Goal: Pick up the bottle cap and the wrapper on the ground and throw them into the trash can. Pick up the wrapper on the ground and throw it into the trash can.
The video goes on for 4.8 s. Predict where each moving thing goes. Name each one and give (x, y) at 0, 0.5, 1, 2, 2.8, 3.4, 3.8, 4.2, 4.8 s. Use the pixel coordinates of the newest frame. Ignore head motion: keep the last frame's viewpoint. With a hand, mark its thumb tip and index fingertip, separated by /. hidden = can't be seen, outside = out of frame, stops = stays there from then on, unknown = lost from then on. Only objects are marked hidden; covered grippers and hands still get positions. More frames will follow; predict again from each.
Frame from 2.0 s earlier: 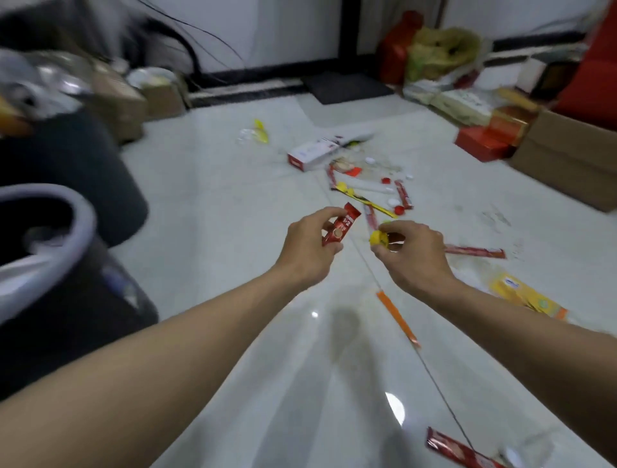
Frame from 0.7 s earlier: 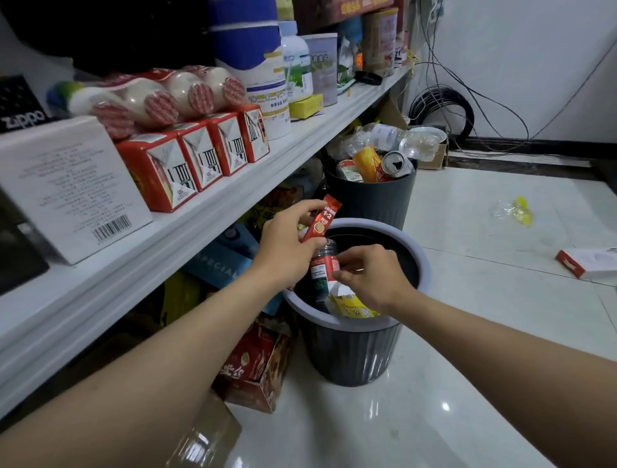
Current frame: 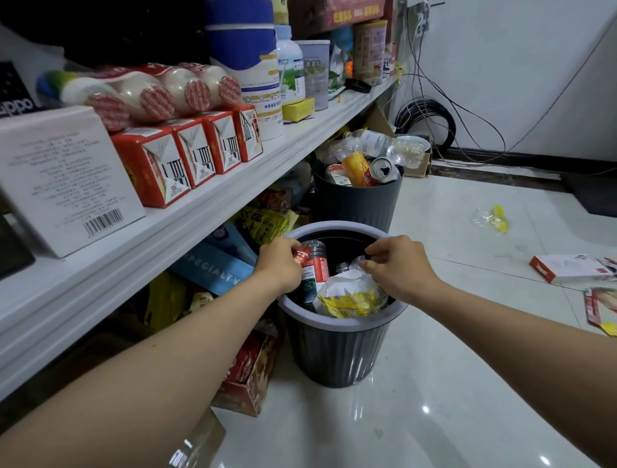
left hand: (300, 268)/(298, 242) (292, 273)/(287, 245) (311, 268)/(311, 254) outside outside outside outside outside outside
right hand: (362, 257)/(366, 248) (358, 259)/(364, 249) (361, 271)/(363, 246) outside outside outside outside outside outside

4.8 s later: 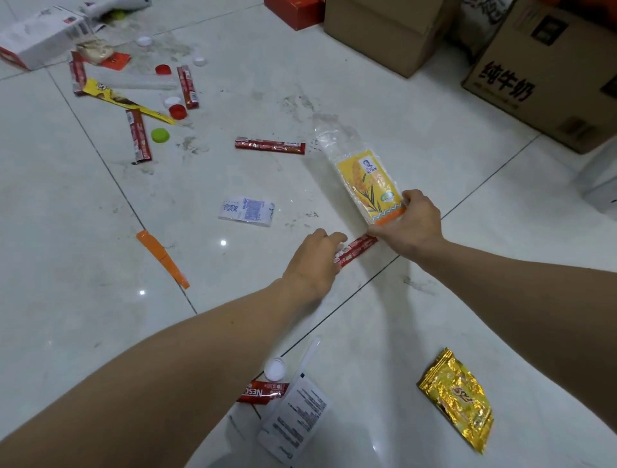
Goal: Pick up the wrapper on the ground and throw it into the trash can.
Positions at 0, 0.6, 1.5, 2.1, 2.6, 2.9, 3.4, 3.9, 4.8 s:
clear wrapper with yellow wheat label: (364, 179) (342, 158) outside hidden hidden hidden hidden hidden hidden
red Nescafe stick wrapper: (355, 250) (315, 218) outside hidden outside outside stops
left hand: (336, 262)/(344, 238) (291, 245)/(311, 216) outside unknown
right hand: (366, 226)/(393, 203) (343, 210)/(371, 183) outside unknown

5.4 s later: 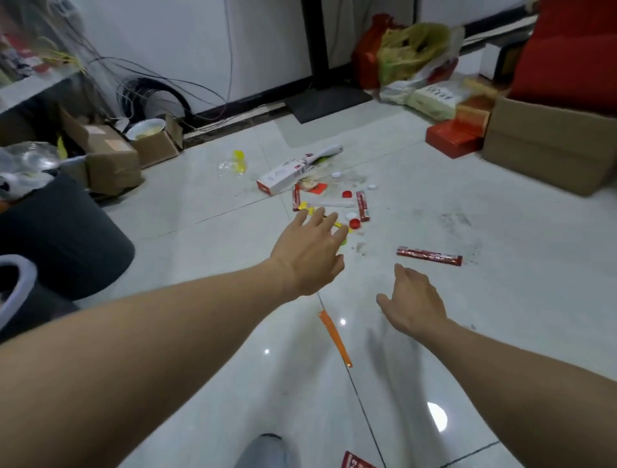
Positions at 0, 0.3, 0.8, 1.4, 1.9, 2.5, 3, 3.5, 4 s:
red Nescafe stick wrapper: (429, 256) (429, 256) (429, 256) (429, 256) (432, 256) (434, 252) (426, 239) (334, 234) (180, 221)
small clear wrapper with blue print: (401, 311) (401, 311) (401, 311) (449, 270) (455, 265) (467, 270) (476, 251) (370, 242) (267, 223)
left hand: (345, 251)/(345, 220) (377, 258)/(374, 232) (372, 279)/(372, 255) (401, 266)/(403, 247) (406, 255)/(415, 247) (414, 268)/(432, 253) (412, 262)/(425, 236) (329, 264)/(334, 231) (179, 252)/(175, 211)
right hand: (380, 290)/(397, 270) (410, 309)/(424, 277) (409, 320)/(413, 293) (440, 274)/(467, 270) (449, 268)/(476, 268) (461, 272)/(490, 271) (471, 257)/(494, 250) (366, 253)/(371, 252) (257, 238)/(271, 226)

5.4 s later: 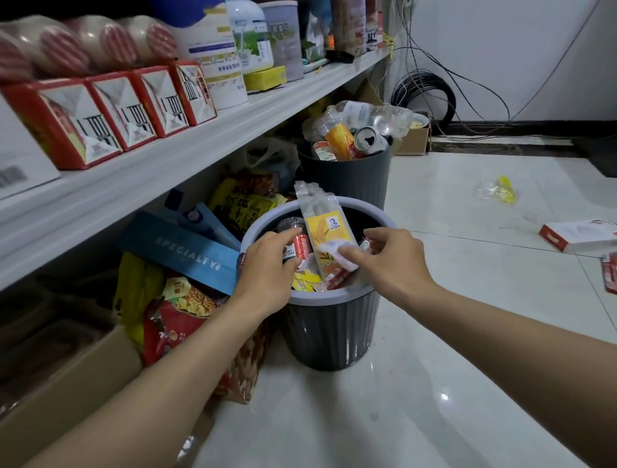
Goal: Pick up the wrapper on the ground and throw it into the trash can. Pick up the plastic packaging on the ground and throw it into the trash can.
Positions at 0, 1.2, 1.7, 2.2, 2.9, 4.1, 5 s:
left hand: (300, 256)/(299, 223) outside unknown

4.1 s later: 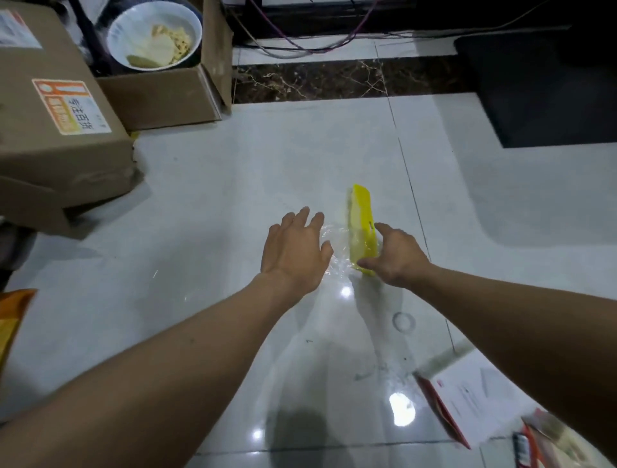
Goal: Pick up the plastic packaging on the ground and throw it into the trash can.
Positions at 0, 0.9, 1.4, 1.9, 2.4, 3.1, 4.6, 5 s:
crumpled clear plastic film: (337, 249) (337, 249) (330, 251) (390, 220) (390, 219) (485, 201) hidden hidden
yellow plastic packaging strip: (362, 229) (362, 229) (362, 229) (362, 229) (350, 233) (334, 238) hidden hidden
left hand: (325, 236)/(317, 208) (302, 272)/(297, 235) (306, 275)/(303, 237) (343, 266)/(333, 235) (346, 270)/(342, 236) (347, 312)/(321, 220) unknown
right hand: (358, 261)/(372, 227) (343, 281)/(362, 239) (352, 265)/(373, 237) (396, 232)/(424, 221) (395, 233)/(421, 225) (499, 245)/(538, 226) unknown

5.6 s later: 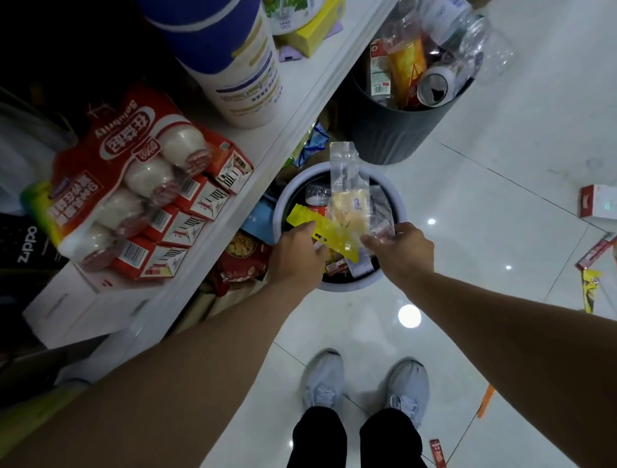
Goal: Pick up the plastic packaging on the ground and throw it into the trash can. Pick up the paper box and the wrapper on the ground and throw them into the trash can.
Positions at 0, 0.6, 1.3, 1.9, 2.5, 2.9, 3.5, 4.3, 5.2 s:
crumpled clear plastic film: (376, 217) hidden hidden hidden hidden hidden hidden hidden (406, 216)
yellow plastic packaging strip: (325, 232) (309, 226) stops
white and red paper box: (600, 202) (600, 202) (600, 202) (600, 202) (600, 202) (600, 202) outside (610, 127) (479, 106)
long white paper wrapper: outside outside outside outside outside outside outside outside (544, 85)
left hand: (325, 239)/(312, 219) (440, 224)/(426, 187) outside outside outside outside outside (612, 153)/outside (495, 152)/(491, 97)
right hand: (363, 233)/(384, 236) (488, 249)/(512, 218) outside outside outside outside outside outside (545, 103)/(555, 77)

